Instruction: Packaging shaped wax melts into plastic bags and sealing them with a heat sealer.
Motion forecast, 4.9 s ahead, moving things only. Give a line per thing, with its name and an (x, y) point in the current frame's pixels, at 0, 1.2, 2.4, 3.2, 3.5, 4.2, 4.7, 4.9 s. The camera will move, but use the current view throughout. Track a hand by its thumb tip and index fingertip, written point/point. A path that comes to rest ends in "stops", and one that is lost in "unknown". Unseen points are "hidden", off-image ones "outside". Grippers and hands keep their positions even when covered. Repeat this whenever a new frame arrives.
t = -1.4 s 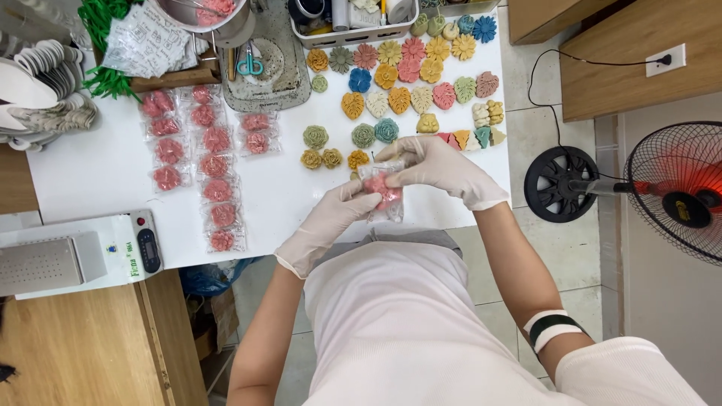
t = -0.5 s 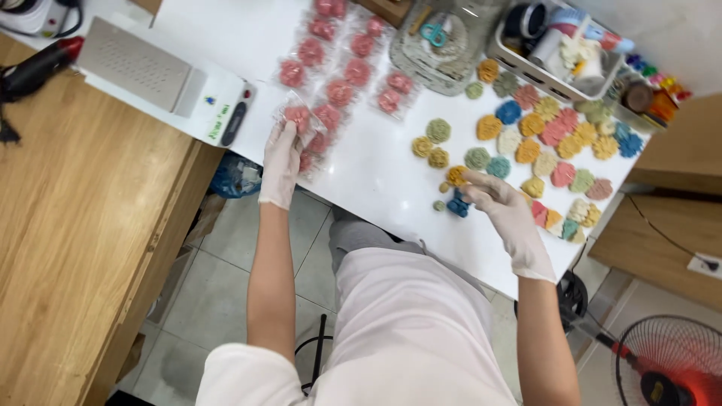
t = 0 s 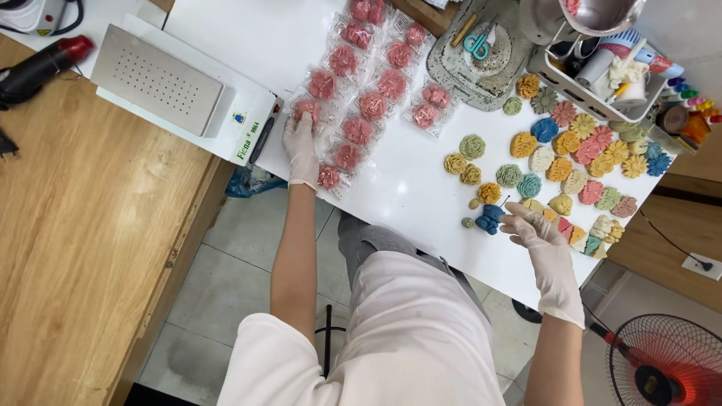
bagged pink wax melt: (307, 111) (419, 147) (414, 154) stops
printed clear plastic bag: hidden hidden hidden outside outside (534, 252) (544, 290) (549, 279)
left hand: (306, 112)/(304, 106) (417, 149)/(406, 149) (437, 5)/outside outside outside (514, 237)/(520, 225) (529, 276)/(519, 275) (548, 267)/(540, 258)
right hand: (516, 220)/(510, 209) (527, 252)/(518, 243) (544, 274)/(532, 263) (536, 259)/(525, 246) (537, 269)/(527, 252) (563, 268)/(590, 250) (568, 288)/(571, 274) (578, 269)/(570, 262)

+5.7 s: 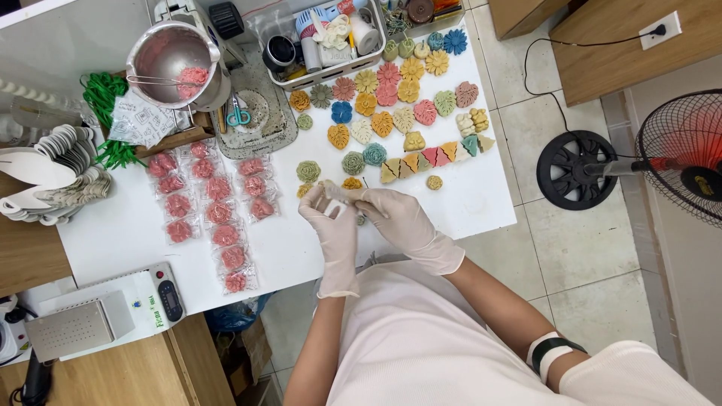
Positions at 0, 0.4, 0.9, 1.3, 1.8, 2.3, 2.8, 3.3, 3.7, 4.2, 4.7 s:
printed clear plastic bag: (343, 201) (345, 207) (350, 195) (353, 201) (363, 190) (371, 195) (369, 203) (369, 208) (341, 204) (310, 218) (292, 189)
pink leaf wax melt: (424, 112) (424, 112) (424, 112) (424, 112) (424, 112) (424, 112) (424, 112) (424, 112) (424, 112) (425, 117) (370, 189)
left hand: (352, 201)/(318, 190) (350, 207)/(307, 183) (356, 194)/(356, 190) (351, 197)/(339, 186) (359, 190)/(330, 173) (357, 196)/(345, 157) (376, 211)/(353, 175) (352, 188)/(355, 171) (320, 188)/(330, 177) (282, 209)/(302, 191) (260, 187)/(272, 169)
right hand: (360, 210)/(352, 190) (356, 207)/(347, 197) (356, 216)/(350, 205) (362, 212)/(359, 191) (367, 205)/(369, 197) (381, 196)/(382, 182) (383, 192)/(385, 181) (375, 199)/(374, 189) (440, 132)/(436, 104) (431, 133)/(421, 98) (376, 209)/(365, 177)

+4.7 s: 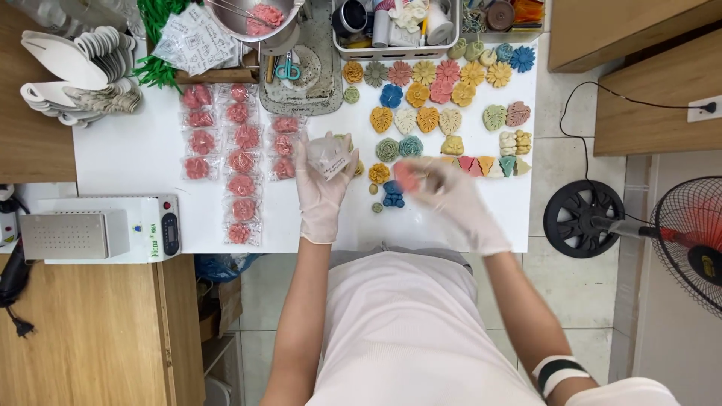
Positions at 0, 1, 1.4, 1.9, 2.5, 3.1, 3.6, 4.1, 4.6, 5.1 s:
printed clear plastic bag: (329, 156) (347, 148) (354, 148) (362, 189) (368, 215) (381, 209) (376, 199) (377, 210) (398, 179) (401, 180)
pink leaf wax melt: (406, 176) (371, 161) (358, 165) (368, 198) (373, 219) (372, 209) (363, 202) (369, 212) (396, 192) (402, 194)
left hand: (300, 144)/(314, 131) (315, 149)/(331, 123) (325, 145)/(353, 142) (310, 163)/(359, 168) (353, 184)/(374, 191) (363, 183)/(378, 189) (371, 184)/(375, 192) (370, 188)/(391, 168) (357, 184)/(362, 165) (351, 171)/(369, 146)
right hand: (410, 197)/(406, 162) (366, 180)/(390, 161) (374, 201)/(377, 165) (415, 219)/(383, 201) (389, 244)/(377, 220) (402, 235)/(390, 211) (401, 238)/(378, 209) (414, 216)/(428, 141) (410, 162)/(415, 136) (438, 160)/(434, 153)

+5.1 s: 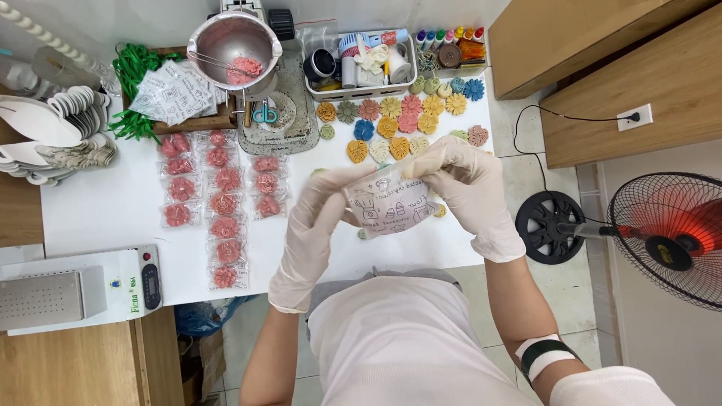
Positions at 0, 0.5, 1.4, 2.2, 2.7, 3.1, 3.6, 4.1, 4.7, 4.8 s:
printed clear plastic bag: (389, 200) (386, 207) (402, 194) (403, 199) (420, 213) (398, 214) (370, 220) (317, 230) (264, 226) (263, 226)
pink leaf wax melt: (391, 212) (385, 221) (401, 207) (401, 206) (418, 218) (398, 216) (368, 225) (317, 230) (264, 226) (263, 226)
left hand: (343, 195)/(357, 171) (354, 184)/(372, 181) (379, 193)/(390, 193) (379, 187)/(393, 180) (389, 210)/(394, 202) (380, 197)/(379, 203) (360, 228)/(362, 214) (309, 233)/(315, 229) (264, 227)/(262, 235) (264, 227)/(262, 237)
right hand: (420, 178)/(416, 172) (415, 197)/(408, 186) (409, 186)/(404, 166) (408, 191)/(404, 179) (424, 208)/(420, 201) (426, 240)/(396, 206) (376, 223)/(372, 205) (350, 216)/(344, 202) (358, 211)/(354, 205) (358, 212)/(354, 206)

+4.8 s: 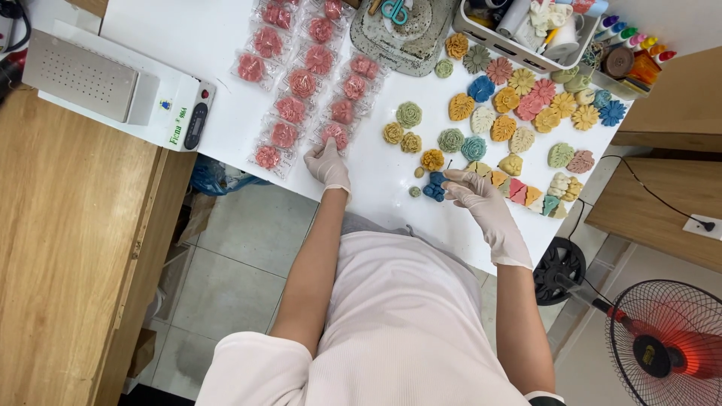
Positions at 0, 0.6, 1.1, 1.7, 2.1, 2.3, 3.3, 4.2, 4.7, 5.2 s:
printed clear plastic bag: (333, 136) (345, 150) stops
pink leaf wax melt: (333, 136) (345, 150) stops
printed clear plastic bag: hidden hidden hidden outside outside (374, 88) (486, 181) (536, 164) (499, 153) (503, 167)
left hand: (329, 137)/(321, 145) (312, 149)/(305, 149) outside outside outside (369, 35)/(368, 48) (490, 185)/(471, 144) (511, 177)/(509, 136) (487, 156)/(485, 108) (502, 160)/(505, 111)
right hand: (452, 187)/(446, 177) (458, 187)/(453, 177) (448, 187)/(444, 175) (444, 185)/(440, 176) (453, 185)/(451, 172) (446, 157)/(456, 137) (528, 193)/(520, 182) (509, 215)/(520, 196) (506, 200)/(514, 182) (508, 185)/(526, 168)

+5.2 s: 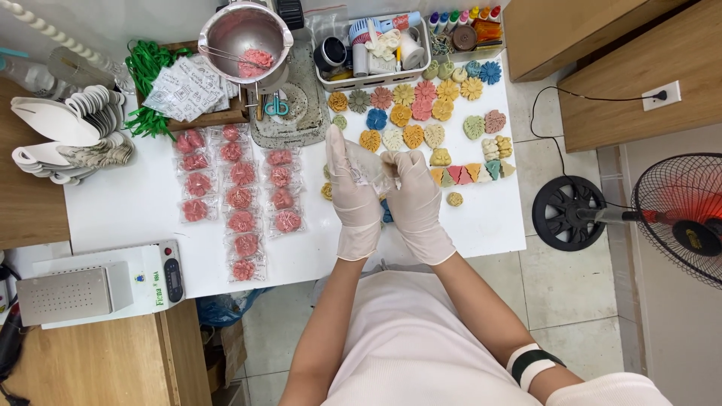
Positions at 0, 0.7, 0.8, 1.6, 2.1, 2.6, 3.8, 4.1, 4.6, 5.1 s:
printed clear plastic bag: (368, 168) (378, 179) (377, 182) (379, 189) (385, 187) (358, 177) (323, 111) (321, 107) (322, 123) (353, 125)
pink flower wax melt: (422, 109) (422, 109) (422, 109) (422, 109) (422, 109) (422, 109) (387, 164) (356, 155) (368, 159) (377, 142)
left hand: (366, 163)/(332, 131) (376, 186)/(351, 145) (369, 185)/(361, 149) (359, 169)/(378, 163) (360, 164)/(379, 150) (333, 157)/(346, 153) (277, 100)/(287, 78) (273, 99)/(258, 57) (276, 118)/(273, 63) (286, 124)/(306, 89)
right hand: (387, 178)/(386, 158) (388, 173)/(396, 166) (392, 171)/(399, 166) (388, 181)/(399, 177) (390, 180)/(395, 173) (431, 104)/(436, 92) (392, 181)/(393, 152) (356, 180)/(369, 143) (354, 184)/(395, 145) (376, 167)/(404, 162)

